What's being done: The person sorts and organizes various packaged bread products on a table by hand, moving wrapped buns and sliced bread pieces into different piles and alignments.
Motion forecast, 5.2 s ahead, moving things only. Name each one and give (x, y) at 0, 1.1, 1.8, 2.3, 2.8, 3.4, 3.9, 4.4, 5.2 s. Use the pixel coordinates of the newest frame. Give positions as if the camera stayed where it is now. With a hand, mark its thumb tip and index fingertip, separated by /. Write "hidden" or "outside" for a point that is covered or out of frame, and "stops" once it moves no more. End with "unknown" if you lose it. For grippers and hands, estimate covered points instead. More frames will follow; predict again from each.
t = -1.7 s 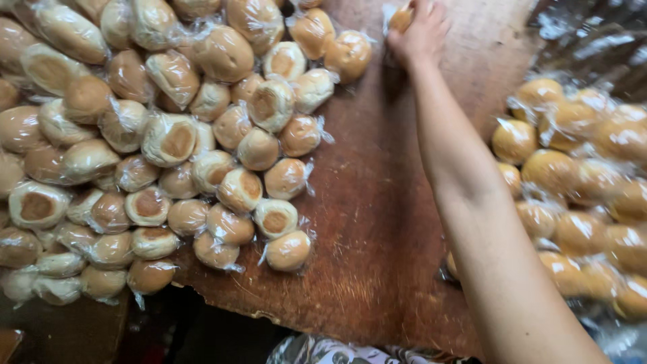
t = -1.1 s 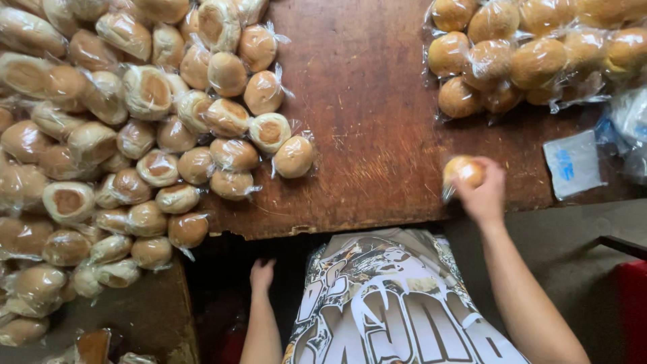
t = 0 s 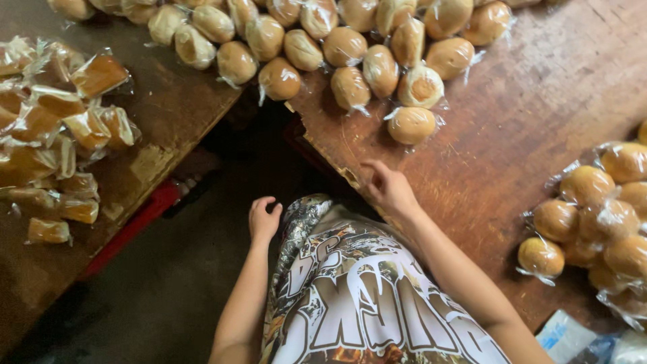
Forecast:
bunch of wrapped bread slices: hidden (148, 68) (197, 105) (180, 94) (164, 103) (164, 121) (164, 92) (139, 121) (179, 101)
pair of wrapped bread slices: hidden hidden (89, 60) (105, 54) (92, 50) (91, 51) (114, 61) (106, 87) (95, 74)
left hand: (281, 206)/(273, 201) (137, 75)/(126, 46) (108, 82)/(75, 50) (122, 86)/(104, 52) (133, 86)/(115, 64) (147, 132)/(153, 105) (115, 77)/(108, 57) (114, 103)/(101, 75) (113, 98)/(107, 86)
right hand: (370, 184)/(364, 163) (164, 79)/(173, 67) (188, 107)/(197, 97) (183, 108)/(190, 88) (160, 117)/(176, 104) (169, 120)/(159, 109) (163, 115)/(171, 69) (131, 132)/(155, 118) (177, 125)/(197, 95)

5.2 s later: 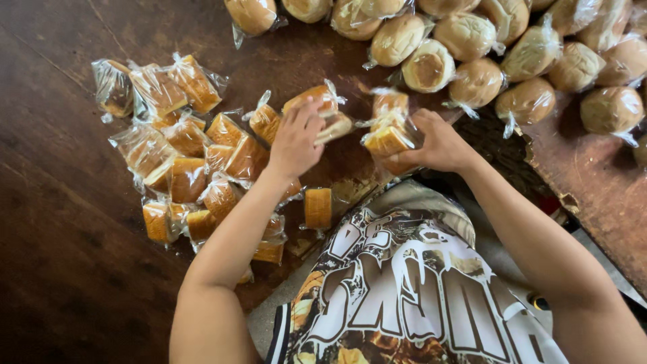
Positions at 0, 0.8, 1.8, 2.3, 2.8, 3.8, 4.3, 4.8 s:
bunch of wrapped bread slices: (389, 129) (353, 116) outside outside outside outside outside outside
pair of wrapped bread slices: (317, 113) (320, 121) (453, 71) outside outside outside outside outside
left hand: (320, 134)/(322, 123) (322, 143)/(315, 106) (463, 74)/(449, 43) outside outside outside outside (635, 175)/(644, 131)
right hand: (396, 161)/(409, 120) (349, 136)/(372, 104) outside outside unknown

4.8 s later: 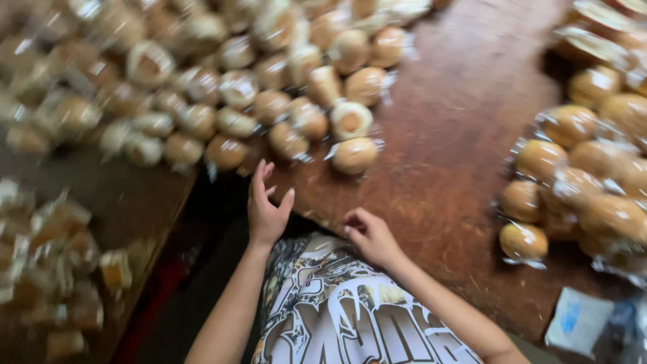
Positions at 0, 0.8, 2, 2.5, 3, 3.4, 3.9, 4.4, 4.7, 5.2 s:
pair of wrapped bread slices: hidden (38, 279) (40, 279) (27, 283) (1, 305) (28, 307) (192, 264) (350, 197) (468, 133) (543, 99)
bunch of wrapped bread slices: hidden (116, 273) (111, 238) (102, 241) (68, 222) (64, 235) (233, 305) (485, 170) (546, 72) (584, 54)
left hand: (293, 193)/(265, 161) (90, 279)/(62, 270) (65, 280)/(33, 287) (59, 286)/(12, 277) outside/(15, 286) (12, 317)/(35, 288) (198, 281)/(214, 232) (347, 221)/(350, 172) (450, 163)/(465, 107) (502, 125)/(543, 63)
right hand: (347, 228)/(346, 221) (171, 293)/(164, 278) (109, 255)/(126, 232) (113, 251)/(104, 220) (76, 243)/(86, 211) (74, 252)/(81, 223) (241, 340)/(242, 293) (471, 202)/(489, 170) (532, 103)/(556, 75) (581, 88)/(598, 53)

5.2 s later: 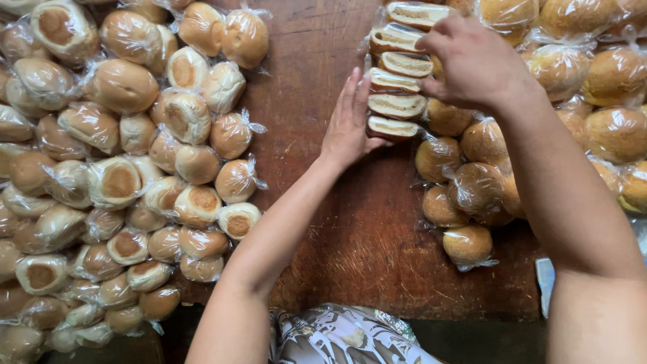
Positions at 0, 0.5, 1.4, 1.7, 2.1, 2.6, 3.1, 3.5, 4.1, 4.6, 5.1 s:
pair of wrapped bread slices: (395, 115) (393, 115) (394, 115) (374, 152) stops
left hand: (384, 142)/(374, 81) (395, 145)/(365, 64) (389, 74)/(346, 38) (228, 216)/(200, 195) outside outside outside outside outside outside outside
right hand: (423, 90)/(420, 45) (398, 105)/(393, 60) (410, 139)/(401, 111) (310, 272)/(312, 247) outside outside outside outside outside outside outside

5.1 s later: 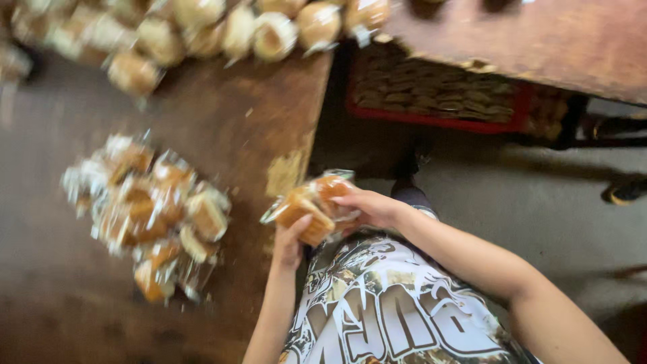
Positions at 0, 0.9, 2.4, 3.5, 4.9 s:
bunch of wrapped bread slices: (303, 214) outside hidden hidden hidden
pair of wrapped bread slices: (335, 192) outside hidden hidden hidden
pair of wrapped bread slices: hidden hidden hidden (205, 219) (217, 231)
left hand: (307, 218)/(301, 194) outside (222, 172)/(175, 175) (170, 228)/(123, 226) (171, 210)/(153, 210)
right hand: (339, 201)/(329, 184) outside (496, 6)/outside (219, 212)/(208, 203) (234, 221)/(210, 220)

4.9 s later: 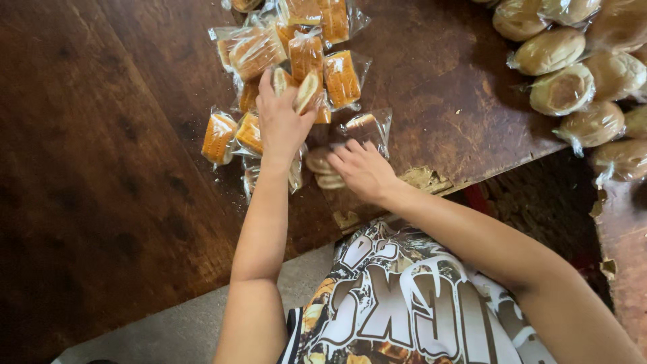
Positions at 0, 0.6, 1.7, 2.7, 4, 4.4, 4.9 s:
pair of wrapped bread slices: (327, 169) (349, 183) (514, 245) outside outside stops
bunch of wrapped bread slices: (298, 91) (322, 118) (416, 113) outside outside stops
left hand: (312, 110)/(299, 94) (319, 145)/(308, 100) (415, 135)/(403, 85) outside outside outside outside
right hand: (348, 176)/(332, 155) (357, 201)/(347, 169) (523, 256)/(495, 234) outside outside outside outside

